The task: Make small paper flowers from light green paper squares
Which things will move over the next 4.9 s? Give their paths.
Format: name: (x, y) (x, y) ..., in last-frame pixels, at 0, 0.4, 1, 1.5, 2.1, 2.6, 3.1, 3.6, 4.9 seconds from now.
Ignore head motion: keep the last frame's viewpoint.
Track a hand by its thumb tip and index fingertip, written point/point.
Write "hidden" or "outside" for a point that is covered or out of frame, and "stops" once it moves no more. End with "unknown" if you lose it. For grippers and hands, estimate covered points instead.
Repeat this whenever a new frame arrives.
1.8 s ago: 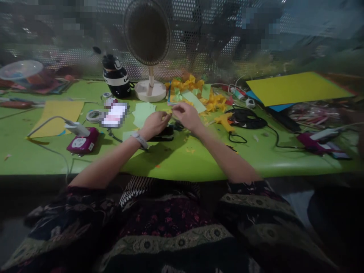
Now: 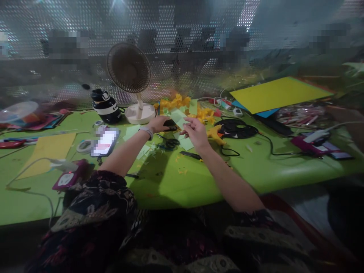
black stapler: (168, 124) (161, 127) stops
small light green paper piece: (182, 124) (161, 135) (158, 138) (159, 140) (165, 143) (163, 144) (161, 141) (165, 139) (163, 143)
left hand: (169, 128)/(171, 124) (161, 135)/(159, 136) (157, 139)/(157, 137) (159, 141)/(159, 138) (164, 149)/(165, 141) (166, 153)/(166, 140) (163, 149)/(164, 137) (161, 145)/(161, 135) (158, 146)/(162, 140)
right hand: (182, 123)/(183, 120) (167, 137)/(166, 133) (162, 141)/(163, 137) (162, 145)/(162, 138) (167, 146)/(164, 144) (166, 150)/(163, 145) (164, 147)/(163, 140) (161, 146)/(164, 141) (165, 144)/(164, 142)

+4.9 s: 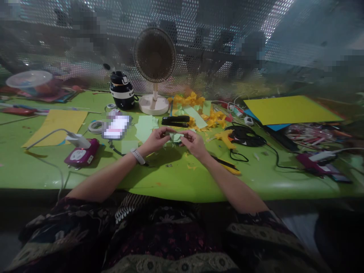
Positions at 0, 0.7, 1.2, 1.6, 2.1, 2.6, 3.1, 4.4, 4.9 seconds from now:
left hand: (171, 139)/(175, 133) (173, 137)/(173, 132) (173, 135)/(175, 133) (174, 136)/(175, 135) (174, 138)/(177, 136) (175, 137)/(177, 136) (174, 137)/(176, 135) (171, 129)/(171, 133) (173, 132)/(172, 134)

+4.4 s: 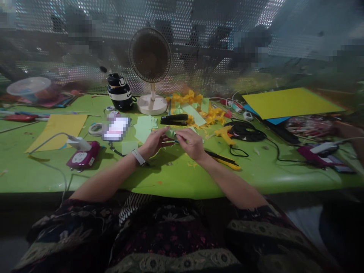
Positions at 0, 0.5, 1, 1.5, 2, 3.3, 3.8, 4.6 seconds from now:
small light green paper piece: (171, 135) (173, 136) (174, 134) (172, 135) (173, 135) (176, 135) (178, 133) (182, 130)
left hand: (169, 128)/(170, 132) (172, 131)/(171, 133) (173, 133)/(173, 134) (172, 137)/(175, 132) (174, 136)/(176, 133) (173, 135)/(174, 132) (174, 137)/(177, 133) (176, 151)/(182, 129)
right hand: (177, 136)/(172, 133) (178, 136)/(172, 133) (176, 134)/(180, 132) (176, 134)/(180, 132) (176, 135)/(176, 131) (175, 136)/(176, 133) (176, 134)/(178, 132) (179, 132)/(181, 130)

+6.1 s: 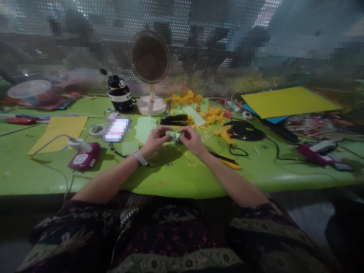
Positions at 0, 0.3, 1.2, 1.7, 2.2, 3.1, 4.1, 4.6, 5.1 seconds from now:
right hand: (178, 136)/(179, 134) (178, 136)/(178, 134) (179, 134)/(180, 134) (177, 133)/(180, 135) (177, 135)/(179, 135) (176, 135)/(178, 131) (176, 136)/(176, 127) (176, 137)/(173, 125) (176, 139)/(171, 128)

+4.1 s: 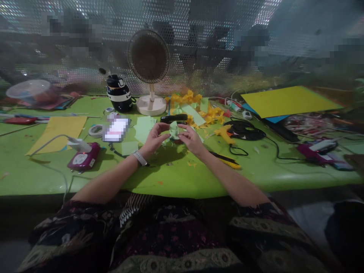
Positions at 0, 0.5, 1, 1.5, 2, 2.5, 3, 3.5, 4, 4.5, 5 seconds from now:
left hand: (171, 135)/(168, 127) (173, 135)/(170, 131) (173, 135)/(170, 130) (172, 135)/(168, 126) (173, 139)/(172, 128) (169, 131)/(165, 125) (168, 132)/(168, 130) (168, 132)/(168, 131) (169, 134)/(169, 132) (166, 130)/(166, 125) (166, 130)/(167, 126)
right hand: (176, 136)/(175, 127) (176, 137)/(173, 124) (176, 139)/(171, 128) (174, 138)/(172, 126) (178, 131)/(179, 133) (178, 131)/(179, 134) (177, 133)/(176, 132) (178, 131)/(176, 131) (176, 134)/(175, 132) (180, 133)/(174, 132) (178, 135)/(172, 133)

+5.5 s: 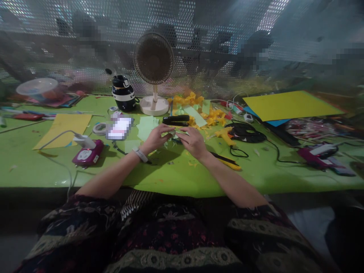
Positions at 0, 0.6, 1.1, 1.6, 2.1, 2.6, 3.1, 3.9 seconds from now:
left hand: (171, 135)/(175, 131) (170, 135)/(176, 134) (170, 134)/(175, 135) (170, 135)/(175, 134) (170, 136)/(173, 137) (172, 138)/(174, 139) (179, 146)/(179, 127) (185, 151)/(178, 123)
right hand: (179, 136)/(173, 135) (183, 135)/(176, 134) (183, 134)/(176, 132) (181, 135)/(175, 134) (179, 138)/(173, 135) (178, 138)/(172, 134) (174, 138)/(172, 125) (177, 146)/(175, 119)

